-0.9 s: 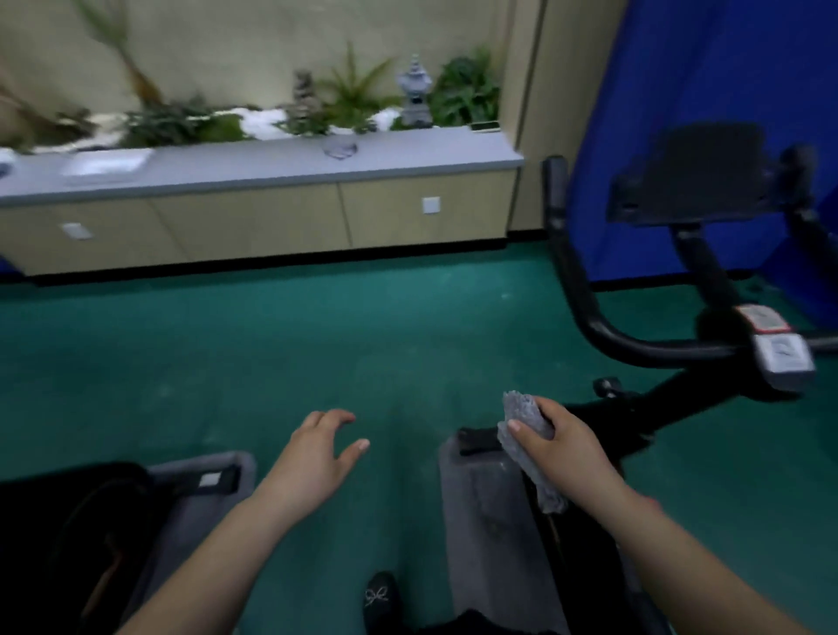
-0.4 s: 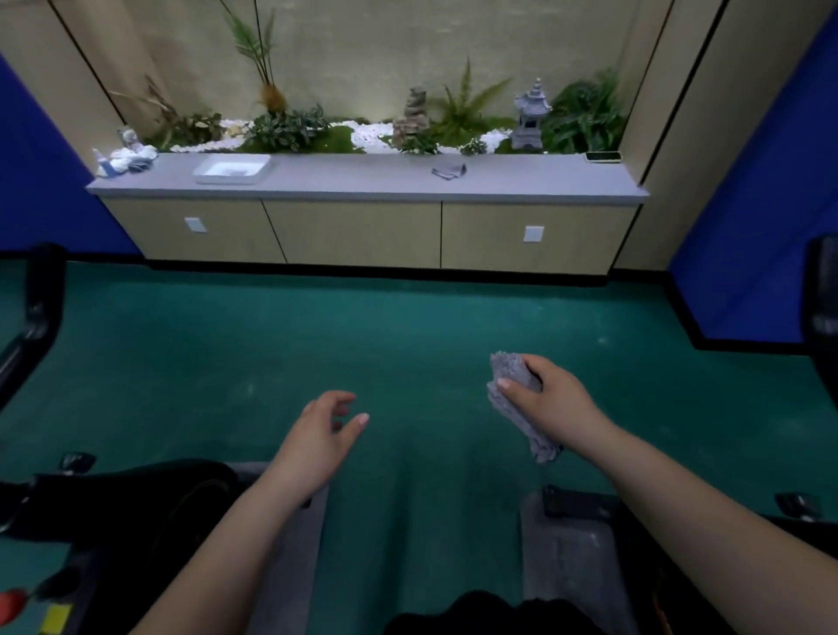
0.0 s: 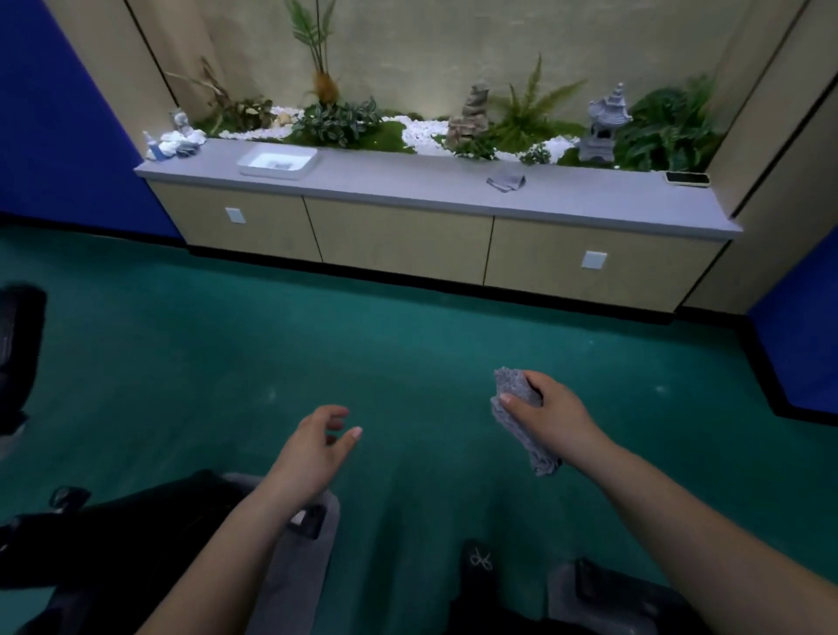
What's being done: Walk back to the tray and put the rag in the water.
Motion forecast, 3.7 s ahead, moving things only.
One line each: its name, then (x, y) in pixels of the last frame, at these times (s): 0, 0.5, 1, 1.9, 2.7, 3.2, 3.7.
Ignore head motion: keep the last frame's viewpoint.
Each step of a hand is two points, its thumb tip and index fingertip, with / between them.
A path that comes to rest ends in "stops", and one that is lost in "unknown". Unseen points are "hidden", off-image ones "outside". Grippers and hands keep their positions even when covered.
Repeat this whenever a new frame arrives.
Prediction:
gray rag: (524, 419) (443, 250) (365, 184) (281, 122) (266, 106) (268, 92) (266, 113)
left hand: (357, 429)/(347, 412) (332, 281)/(325, 270) (270, 200)/(266, 196) (203, 143)/(198, 140) (201, 106)/(202, 106) (218, 90)/(220, 91) (240, 119)/(243, 122)
right hand: (500, 392)/(507, 379) (425, 233)/(428, 230) (348, 170)/(355, 173) (271, 116)/(271, 113) (260, 98)/(265, 101) (264, 88)/(268, 90) (268, 110)/(268, 110)

